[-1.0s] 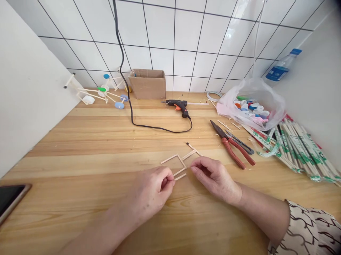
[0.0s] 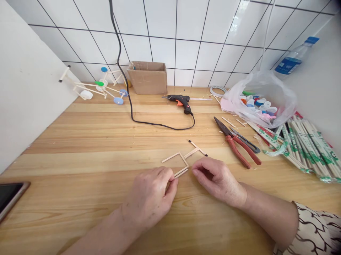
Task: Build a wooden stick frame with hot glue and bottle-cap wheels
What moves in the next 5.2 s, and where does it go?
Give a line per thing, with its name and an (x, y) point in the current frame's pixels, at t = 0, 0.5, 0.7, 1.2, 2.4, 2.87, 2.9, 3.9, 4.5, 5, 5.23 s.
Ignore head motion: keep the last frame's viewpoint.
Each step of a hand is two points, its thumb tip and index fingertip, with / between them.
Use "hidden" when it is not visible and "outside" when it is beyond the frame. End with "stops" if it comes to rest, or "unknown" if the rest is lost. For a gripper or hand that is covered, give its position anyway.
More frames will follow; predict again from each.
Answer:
short wooden stick: (182, 174) (179, 175) (179, 175) (181, 182) (165, 173) (169, 168) (169, 168) (169, 173) stops
left hand: (170, 177)/(169, 188) (162, 167)/(165, 174) (161, 167)/(164, 174) (162, 168)/(165, 176) (163, 162)/(160, 170) (162, 161)/(162, 168) (162, 161)/(163, 168) (163, 168)/(167, 174) (165, 171)/(169, 177) stops
right hand: (195, 170)/(193, 175) (191, 176)/(184, 180) (190, 176)/(183, 181) (186, 179)/(184, 182) (188, 183)/(187, 190) (188, 184)/(187, 193) (188, 184)/(187, 193) (188, 184)/(187, 192) (188, 183)/(187, 191) (189, 184)/(187, 192) (189, 183)/(186, 190)

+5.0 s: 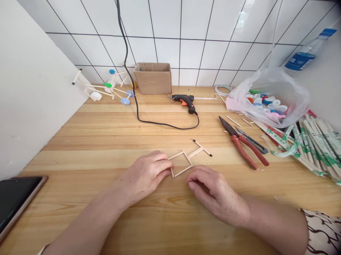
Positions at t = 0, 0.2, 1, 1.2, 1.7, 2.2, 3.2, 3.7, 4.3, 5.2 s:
left hand: (170, 168)/(173, 174) (170, 169)/(173, 174) (170, 167)/(173, 173) (170, 167)/(173, 172) (170, 167)/(173, 171) (170, 167)/(173, 170) (171, 167)/(173, 171) (163, 158)/(168, 162) (165, 163)/(169, 163) (167, 163)/(170, 163)
right hand: (193, 183)/(191, 191) (193, 182)/(190, 189) (187, 182)/(177, 175) (187, 182)/(177, 175) (187, 183)/(177, 176) (187, 183)/(177, 176) (187, 182)/(178, 176) (192, 183)/(182, 182) (192, 184)/(180, 181) (207, 163)/(199, 161)

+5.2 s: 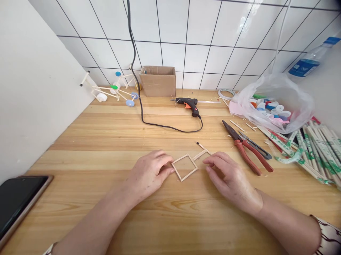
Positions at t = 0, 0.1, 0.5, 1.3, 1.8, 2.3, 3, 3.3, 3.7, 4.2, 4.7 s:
short wooden stick: (177, 172) (177, 172) (179, 176) (185, 185) (184, 185) (187, 183) stops
left hand: (171, 166)/(174, 166) (171, 166)/(174, 166) (173, 170)/(174, 172) (174, 181)/(173, 181) (174, 179)/(174, 178) (175, 181)/(174, 180) (174, 181)/(175, 181) (174, 181)/(174, 184) (176, 180)/(175, 185) (175, 176)/(175, 182) (174, 168)/(172, 176)
right hand: (211, 167)/(203, 165) (209, 167)/(202, 166) (211, 165)/(204, 162) (201, 186)/(201, 170) (199, 186)/(200, 174) (199, 184)/(197, 170) (201, 184)/(201, 175) (201, 187)/(204, 186) (201, 187)/(201, 185) (201, 185)/(204, 183) (204, 171)/(206, 177)

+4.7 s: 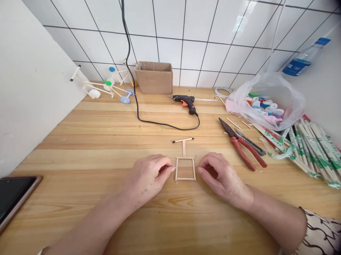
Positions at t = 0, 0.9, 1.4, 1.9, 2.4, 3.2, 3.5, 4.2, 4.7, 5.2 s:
left hand: (171, 165)/(169, 174) (172, 180)/(169, 179) (172, 179)/(170, 179) (173, 178)/(170, 179) (173, 178)/(170, 179) (173, 172)/(180, 175) (171, 183)/(172, 198) (181, 171)/(179, 179) (178, 166)/(165, 186) (186, 181)/(179, 187)
right hand: (201, 168)/(203, 173) (201, 173)/(200, 176) (195, 180)/(188, 179) (188, 178)/(184, 182) (186, 178)/(183, 183) (194, 173)/(188, 174) (206, 160)/(202, 163) (206, 153)/(204, 157) (214, 152)/(212, 156) (207, 157)/(208, 162)

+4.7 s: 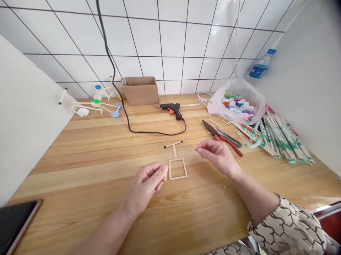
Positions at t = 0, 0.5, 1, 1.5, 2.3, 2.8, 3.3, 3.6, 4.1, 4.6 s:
left hand: (168, 166)/(160, 185) (176, 177)/(172, 183) (173, 172)/(172, 177) (167, 162)/(165, 173) (168, 163)/(165, 176) (167, 163)/(163, 174) (169, 163)/(165, 173) (169, 165)/(167, 174) (171, 167)/(169, 176) (171, 168)/(169, 177)
right hand: (197, 150)/(197, 154) (192, 156)/(194, 159) (191, 158)/(192, 162) (224, 183)/(225, 185) (289, 233)/(299, 239) (213, 190)/(211, 191) (189, 169)/(189, 173) (190, 168)/(189, 173) (181, 178)/(181, 180) (179, 179)/(180, 182)

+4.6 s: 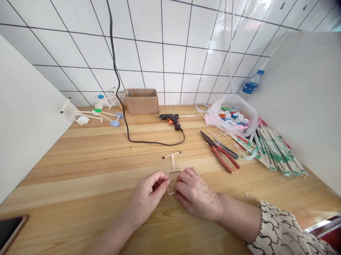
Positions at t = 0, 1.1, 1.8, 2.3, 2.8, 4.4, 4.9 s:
short wooden stick: (174, 193) (173, 208) (176, 207) stops
right hand: (177, 192)/(178, 195) (175, 208)/(177, 208) (228, 118)/(228, 118) (223, 121)/(224, 119) (232, 114)/(233, 112) (231, 110)/(231, 109) (220, 108)/(220, 107)

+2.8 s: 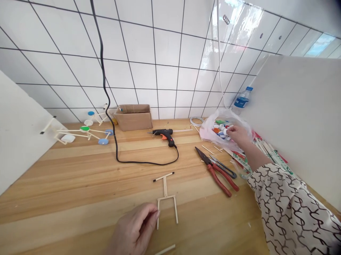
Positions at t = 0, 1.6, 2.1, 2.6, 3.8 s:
white bottle cap: (226, 131) (227, 126) hidden hidden (164, 226)
white bottle cap: hidden hidden hidden (216, 125) (179, 219)
right hand: (226, 128)/(227, 126) (224, 125)/(225, 123) (213, 122)/(214, 120) (216, 124)/(214, 126) (173, 236)/(169, 217)

